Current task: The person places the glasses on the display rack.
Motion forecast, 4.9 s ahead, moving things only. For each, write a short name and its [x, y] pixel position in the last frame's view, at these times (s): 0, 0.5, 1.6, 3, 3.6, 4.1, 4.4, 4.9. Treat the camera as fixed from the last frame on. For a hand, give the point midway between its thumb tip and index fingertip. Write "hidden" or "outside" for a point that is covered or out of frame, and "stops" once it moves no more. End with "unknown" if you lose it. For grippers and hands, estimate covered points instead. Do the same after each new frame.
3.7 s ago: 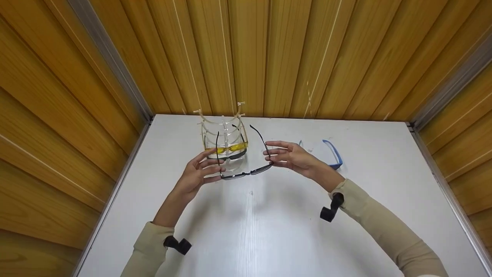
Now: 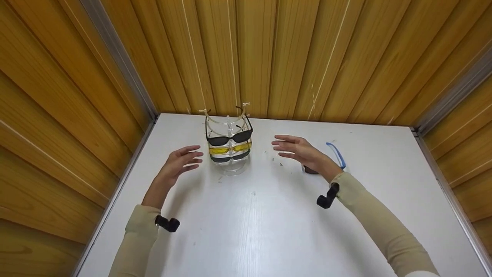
blue-framed sunglasses: [324, 168] [324, 168] [324, 168] [324, 168] [326, 170] [323, 176] [317, 181] [306, 183]
left hand: [203, 152] [221, 166] [268, 171] [305, 160] [308, 161] [304, 165] [298, 168] [286, 171]
right hand: [281, 144] [310, 151] [357, 162] [352, 164] [352, 166] [348, 169] [342, 173] [331, 176]

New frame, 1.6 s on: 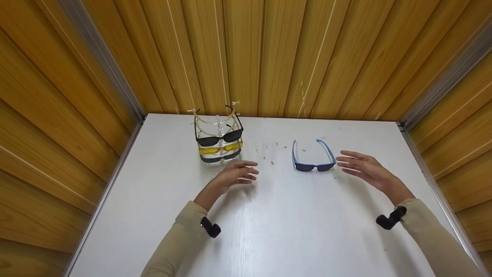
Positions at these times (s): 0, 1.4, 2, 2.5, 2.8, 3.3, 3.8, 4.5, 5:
blue-framed sunglasses: [315, 165] [315, 165] [317, 167] [314, 173] [309, 178] [298, 181] [290, 187] [285, 186] [281, 182]
left hand: [259, 170] [296, 158] [300, 158] [295, 163] [289, 166] [277, 169] [268, 173] [263, 171] [258, 167]
right hand: [347, 159] [342, 160] [342, 162] [339, 165] [333, 169] [322, 172] [315, 178] [313, 176] [311, 171]

